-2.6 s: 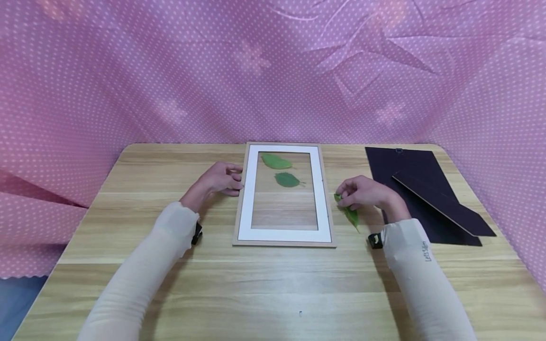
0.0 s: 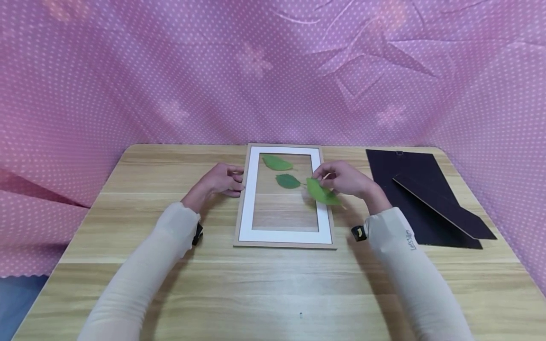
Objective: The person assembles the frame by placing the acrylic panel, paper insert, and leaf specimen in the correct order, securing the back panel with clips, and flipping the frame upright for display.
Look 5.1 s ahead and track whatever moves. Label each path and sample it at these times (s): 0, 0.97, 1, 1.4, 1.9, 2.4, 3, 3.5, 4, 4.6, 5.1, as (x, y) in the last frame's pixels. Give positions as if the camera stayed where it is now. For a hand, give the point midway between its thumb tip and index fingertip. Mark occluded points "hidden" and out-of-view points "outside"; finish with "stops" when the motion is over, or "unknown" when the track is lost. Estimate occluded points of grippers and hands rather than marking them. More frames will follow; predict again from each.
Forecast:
large green leaf: (322, 193) (302, 193) (301, 193) (297, 197) (291, 201) (287, 202) stops
right hand: (313, 182) (294, 183) (293, 183) (287, 186) (280, 193) (276, 195) (274, 196) (274, 197) (273, 196) (279, 187) (298, 178)

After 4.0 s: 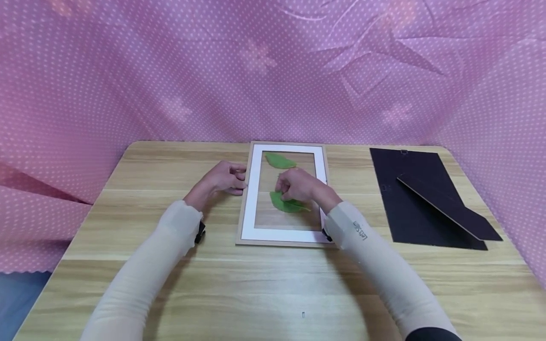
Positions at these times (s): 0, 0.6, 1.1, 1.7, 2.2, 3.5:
right hand: (276, 196) (281, 187) (301, 178) (316, 181) (331, 179) (392, 178)

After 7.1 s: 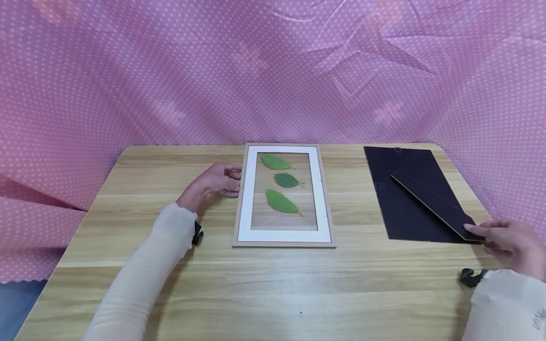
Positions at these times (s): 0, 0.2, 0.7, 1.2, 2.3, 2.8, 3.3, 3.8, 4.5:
black back panel with stand: hidden (418, 193) (418, 192) (415, 189) (417, 182) (415, 180) (410, 168) (393, 162) (371, 162)

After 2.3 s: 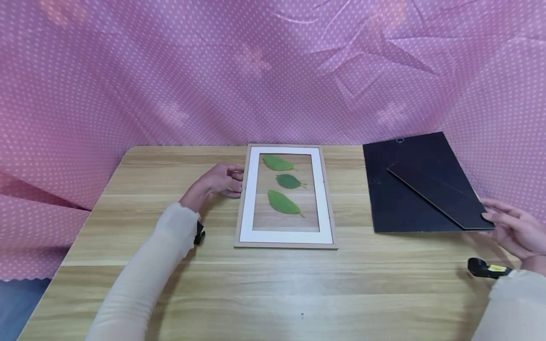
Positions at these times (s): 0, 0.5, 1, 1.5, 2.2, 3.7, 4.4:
black back panel with stand: (420, 184) (418, 182) (413, 170) (395, 163) (374, 163) (328, 170) (317, 175)
right hand: (477, 208) (476, 204) (468, 196) (447, 193) (423, 191) (376, 194) (364, 194)

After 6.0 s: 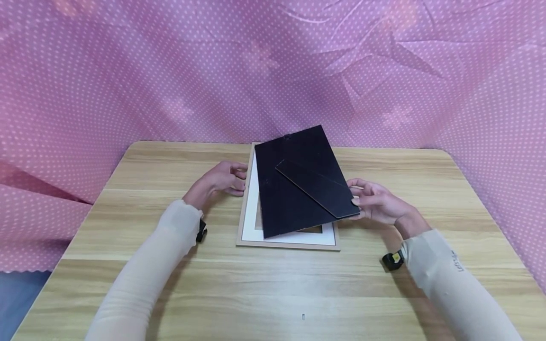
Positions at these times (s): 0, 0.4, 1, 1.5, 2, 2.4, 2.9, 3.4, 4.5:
black back panel with stand: (300, 181) (298, 182) (295, 184) (292, 185) (290, 186) (289, 187) (289, 187) (289, 188) (289, 192)
right hand: (346, 196) (344, 199) (339, 203) (335, 208) (332, 210) (331, 211) (330, 212) stops

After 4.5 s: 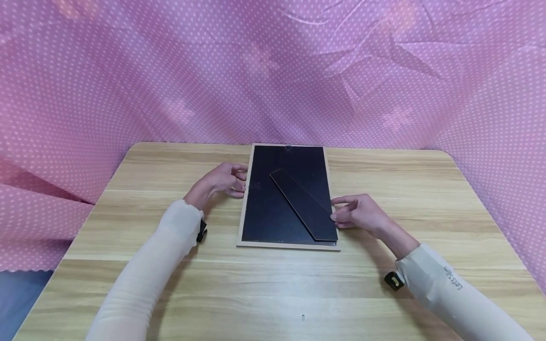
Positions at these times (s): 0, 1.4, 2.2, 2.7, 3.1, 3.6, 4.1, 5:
right hand: (327, 210) (327, 202) (326, 194) (326, 192) (326, 191) (326, 187) (327, 190) (323, 187)

